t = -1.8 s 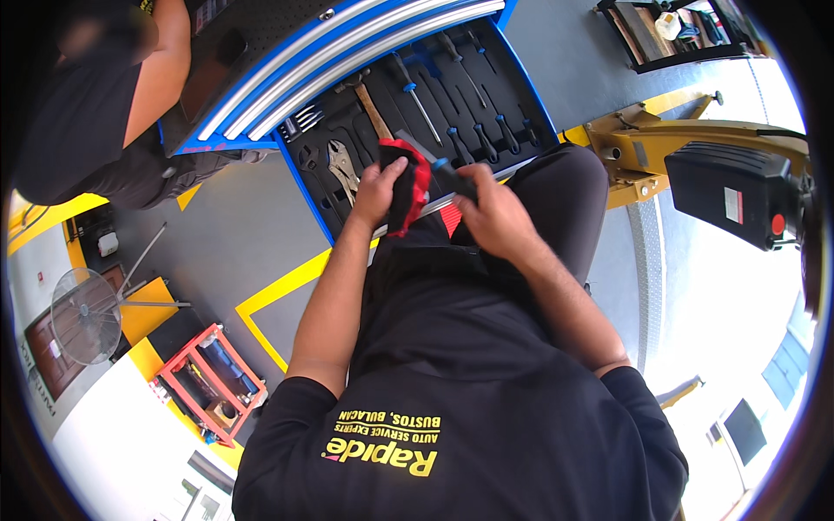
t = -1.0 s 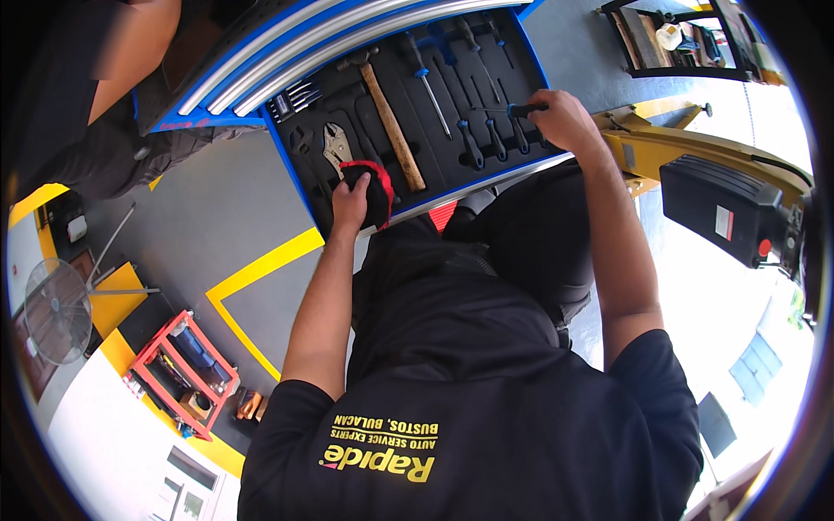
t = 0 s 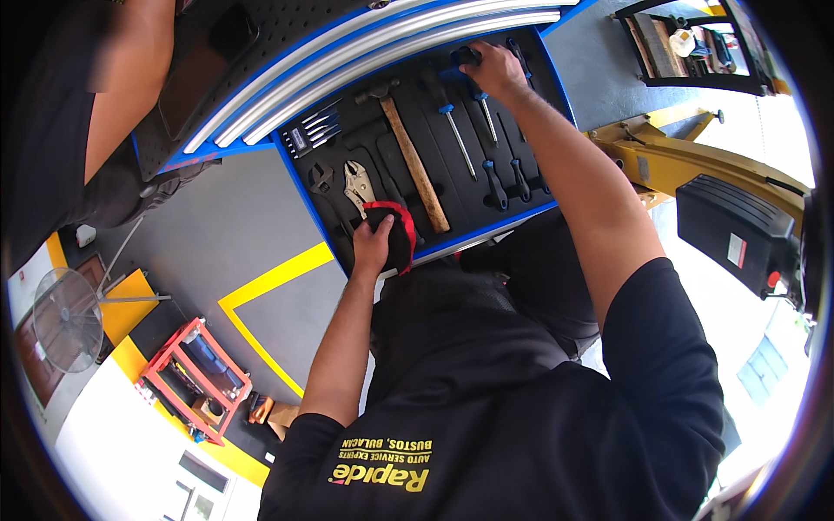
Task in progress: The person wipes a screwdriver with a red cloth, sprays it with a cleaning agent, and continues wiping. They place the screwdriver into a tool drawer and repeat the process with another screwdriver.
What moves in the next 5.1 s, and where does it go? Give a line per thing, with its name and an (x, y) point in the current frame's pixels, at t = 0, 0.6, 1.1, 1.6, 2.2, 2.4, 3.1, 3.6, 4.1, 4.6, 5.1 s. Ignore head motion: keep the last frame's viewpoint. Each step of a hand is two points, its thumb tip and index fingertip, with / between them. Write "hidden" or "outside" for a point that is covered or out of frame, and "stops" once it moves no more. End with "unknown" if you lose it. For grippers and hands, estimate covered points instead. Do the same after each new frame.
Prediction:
red and black cloth: (395, 233) (393, 234) (392, 234) (391, 234) (390, 234) (390, 235) (391, 235) (404, 213) (480, 213) (488, 251) (522, 285)
large black and blue screwdriver: (478, 94) (473, 91) (475, 91) (474, 93) (472, 97) (473, 96) (473, 96) (485, 176) (508, 260) (548, 294) (546, 326)
right hand: (463, 66)/(471, 45) (466, 90)/(465, 62) (472, 98)/(478, 80) (469, 97)/(479, 80) (468, 102)/(476, 87) (468, 100)/(478, 87) (466, 98)/(478, 81) (476, 186)/(482, 156) (501, 268)/(512, 230) (534, 315)/(552, 265) (531, 345)/(549, 304)

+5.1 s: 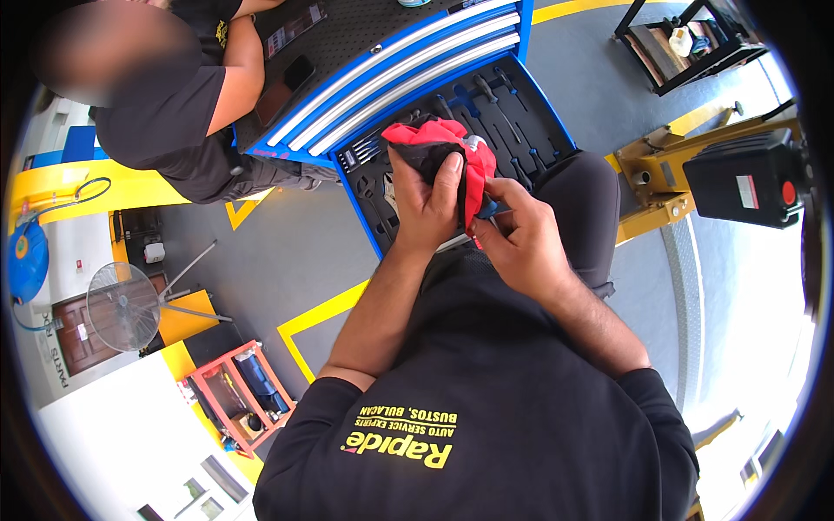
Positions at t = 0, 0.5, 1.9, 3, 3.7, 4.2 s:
red and black cloth: (443, 159) (405, 169) (422, 189) (393, 166) (413, 229) (412, 227)
large black and blue screwdriver: (486, 207) (494, 219) (477, 240) (477, 205) (479, 112) (483, 116)
left hand: (455, 157)/(432, 129) (393, 162)/(396, 133) (388, 158)/(406, 140) (363, 140)/(380, 136) (404, 203)/(405, 211) (402, 203)/(405, 210)
right hand: (478, 226)/(482, 186) (485, 241)/(491, 193) (468, 264)/(479, 223) (475, 218)/(482, 197) (474, 115)/(481, 102) (499, 106)/(499, 103)

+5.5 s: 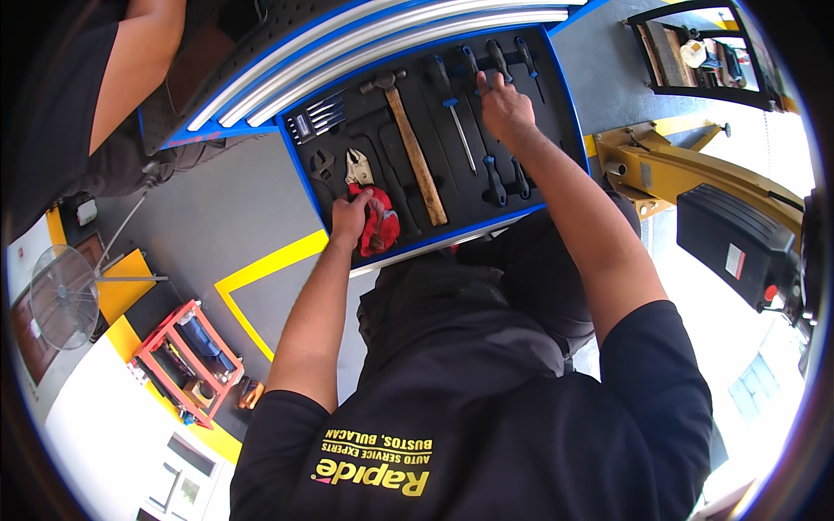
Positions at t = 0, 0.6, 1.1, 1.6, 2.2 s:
right hand: (491, 101)/(483, 73) (489, 111)/(476, 77) (491, 79)/(489, 58) (475, 78)/(493, 82) (464, 62)/(485, 65)

